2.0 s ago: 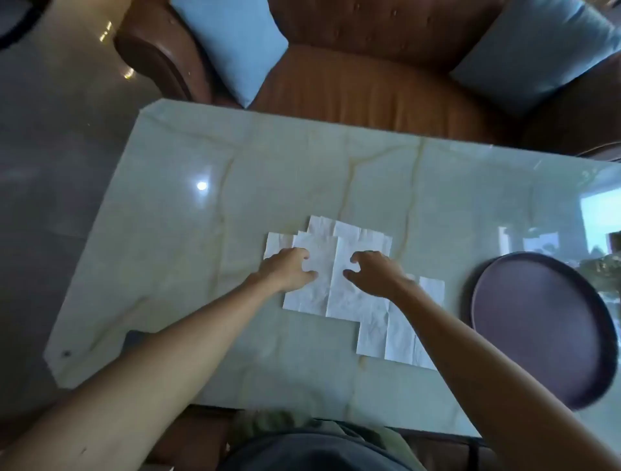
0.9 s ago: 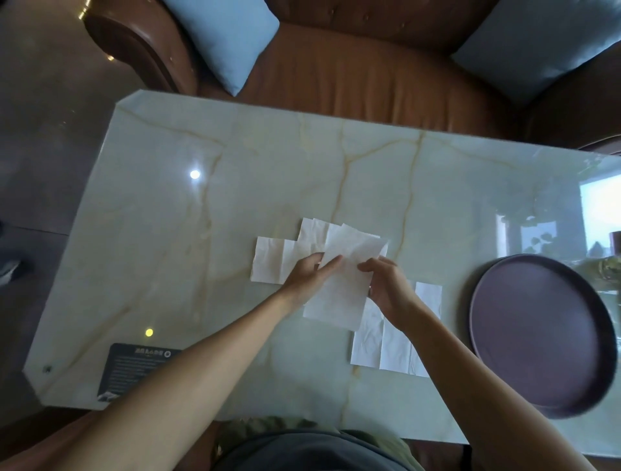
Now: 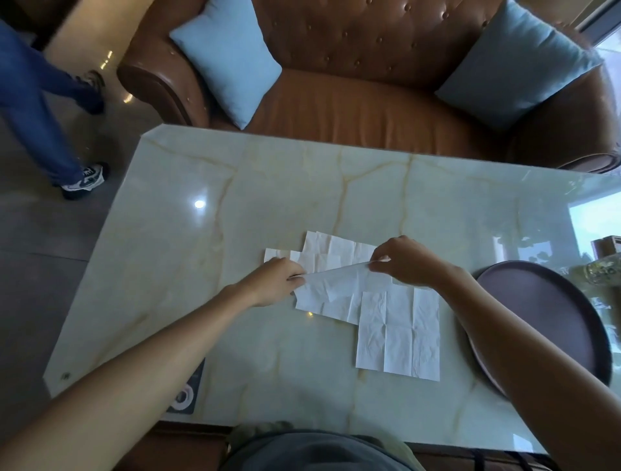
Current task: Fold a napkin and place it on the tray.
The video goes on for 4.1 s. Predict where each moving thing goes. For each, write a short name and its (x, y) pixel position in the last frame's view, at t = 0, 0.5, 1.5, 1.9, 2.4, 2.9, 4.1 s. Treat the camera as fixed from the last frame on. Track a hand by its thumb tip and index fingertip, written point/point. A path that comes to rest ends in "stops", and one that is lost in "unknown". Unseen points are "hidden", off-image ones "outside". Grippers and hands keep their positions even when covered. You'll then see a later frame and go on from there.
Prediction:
white paper napkin: (338, 280) (363, 282) (351, 265) (333, 259) (340, 269) (339, 284) (514, 327)
left hand: (299, 278)/(285, 289) (345, 272)/(348, 268) (344, 246)/(318, 263) (317, 239)/(322, 249) (341, 287)/(329, 240) (332, 278)/(333, 281) (514, 310)/(514, 303)
right hand: (370, 263)/(371, 267) (367, 267)/(373, 275) (355, 249)/(365, 262) (384, 239)/(375, 246) (359, 262)/(358, 251) (343, 288)/(344, 273) (526, 333)/(516, 324)

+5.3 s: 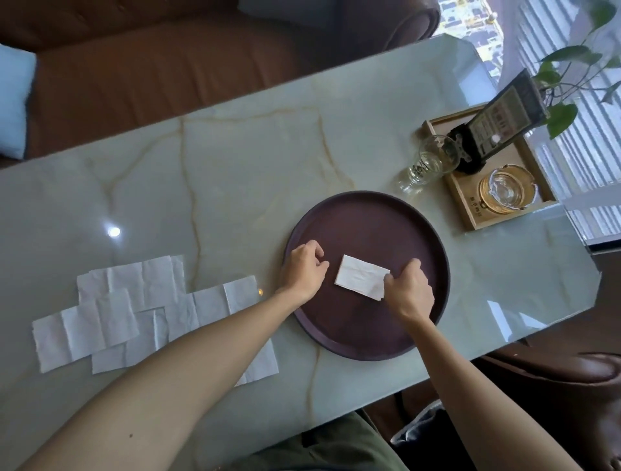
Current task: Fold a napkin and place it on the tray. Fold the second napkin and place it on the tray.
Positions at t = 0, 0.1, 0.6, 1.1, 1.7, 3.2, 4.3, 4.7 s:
white paper napkin: (231, 316) (231, 316) (231, 316) (231, 348) (191, 315) (3, 331) (4, 364) (6, 370)
left hand: (324, 261)/(319, 256) (308, 262)/(303, 256) (192, 317)/(183, 308) (171, 355)/(159, 343) (156, 342)/(161, 332) outside outside outside
right hand: (395, 276)/(405, 277) (375, 268)/(384, 266) (229, 312)/(240, 297) (221, 306)/(220, 293) (179, 294)/(174, 295) (30, 312)/outside outside outside

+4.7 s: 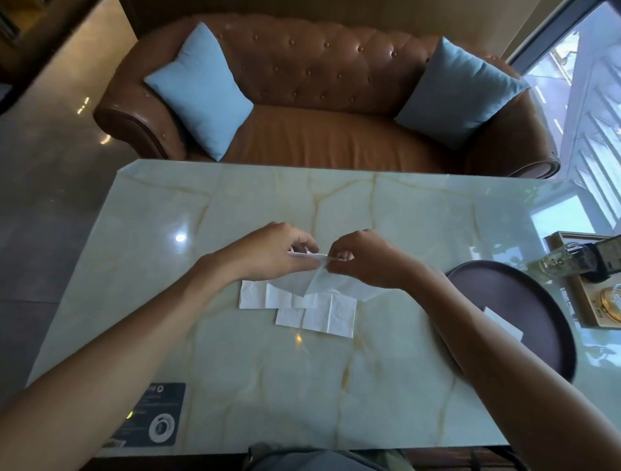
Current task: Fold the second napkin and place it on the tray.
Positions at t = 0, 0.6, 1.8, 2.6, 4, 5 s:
white paper napkin: (325, 279) (324, 269) (367, 264) (364, 253) (420, 294) (505, 325)
left hand: (322, 262)/(318, 254) (303, 250)/(300, 257) (355, 254)/(364, 246) (350, 230)/(356, 236) (417, 273)/(414, 278) (486, 315)/(484, 310)
right hand: (329, 263)/(330, 265) (374, 258)/(375, 261) (376, 247)/(373, 251) (379, 246)/(368, 244) (426, 279)/(425, 285) (519, 329)/(512, 327)

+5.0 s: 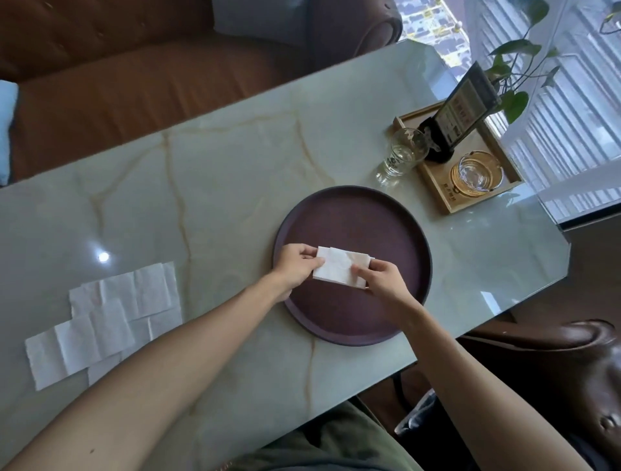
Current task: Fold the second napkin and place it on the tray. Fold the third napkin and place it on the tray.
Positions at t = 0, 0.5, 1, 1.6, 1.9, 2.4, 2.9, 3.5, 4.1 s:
white paper napkin: (80, 344) (80, 344) (80, 344) (80, 344) (80, 344) (80, 344) (71, 350) (53, 332) (56, 347)
left hand: (321, 263)/(320, 258) (333, 256)/(331, 254) (322, 259)/(315, 258) (198, 286)/(191, 283) (111, 327)/(102, 321) (67, 343)/(51, 320) (53, 346)/(48, 343) (37, 331)/(49, 324) (17, 327)/(53, 336)
right hand: (353, 268)/(347, 267) (366, 269)/(366, 276) (378, 276)/(382, 278) (249, 269)/(256, 263) (160, 310)/(172, 295) (100, 329)/(127, 303) (90, 331)/(103, 329) (35, 332)/(52, 309) (47, 326)/(58, 328)

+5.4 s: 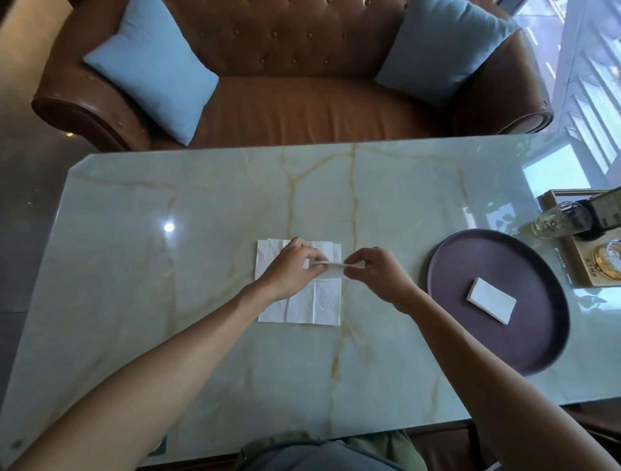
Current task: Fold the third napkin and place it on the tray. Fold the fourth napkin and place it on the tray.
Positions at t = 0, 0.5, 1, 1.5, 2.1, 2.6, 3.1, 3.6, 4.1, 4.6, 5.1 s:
white paper napkin: (335, 269) (370, 288) (435, 293) (498, 302) (496, 298) stops
white paper napkin: (289, 249) (289, 249) (289, 249) (289, 249) (289, 249) (289, 249) (289, 249) (289, 249) (289, 249) (294, 264) (293, 265)
left hand: (326, 264)/(328, 265) (369, 271)/(368, 276) (430, 274)/(429, 281) (501, 286)/(498, 292) (482, 287)/(482, 283) (478, 288)/(473, 286) (461, 282)/(458, 279) (387, 258)/(375, 254) (283, 257)/(268, 248) (274, 263)/(257, 249) (278, 251)/(269, 245)
right hand: (345, 269)/(345, 265) (376, 279)/(381, 288) (463, 291)/(472, 304) (510, 307)/(502, 307) (511, 308)/(509, 311) (512, 311)/(513, 321) (528, 319)/(526, 321) (426, 258)/(428, 252) (324, 256)/(330, 235) (306, 256)/(308, 240) (304, 259)/(303, 257)

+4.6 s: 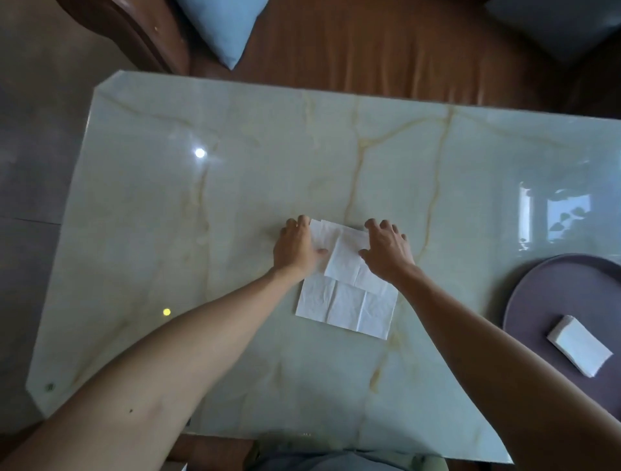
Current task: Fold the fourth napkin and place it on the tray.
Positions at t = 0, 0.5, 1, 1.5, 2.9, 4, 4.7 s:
white paper napkin: (348, 256) (349, 261) (380, 280) (397, 288) (422, 291) (412, 306) (419, 288)
left hand: (326, 251)/(307, 229) (336, 242)/(324, 230) (362, 257)/(365, 261) (401, 276)/(378, 283) (405, 285)/(406, 275) (402, 283)/(407, 275) (381, 306)/(409, 302)
right hand: (364, 250)/(370, 229) (366, 257)/(363, 253) (391, 274)/(394, 269) (415, 281)/(419, 289) (448, 290)/(441, 281) (451, 301)/(453, 278) (472, 326)/(454, 289)

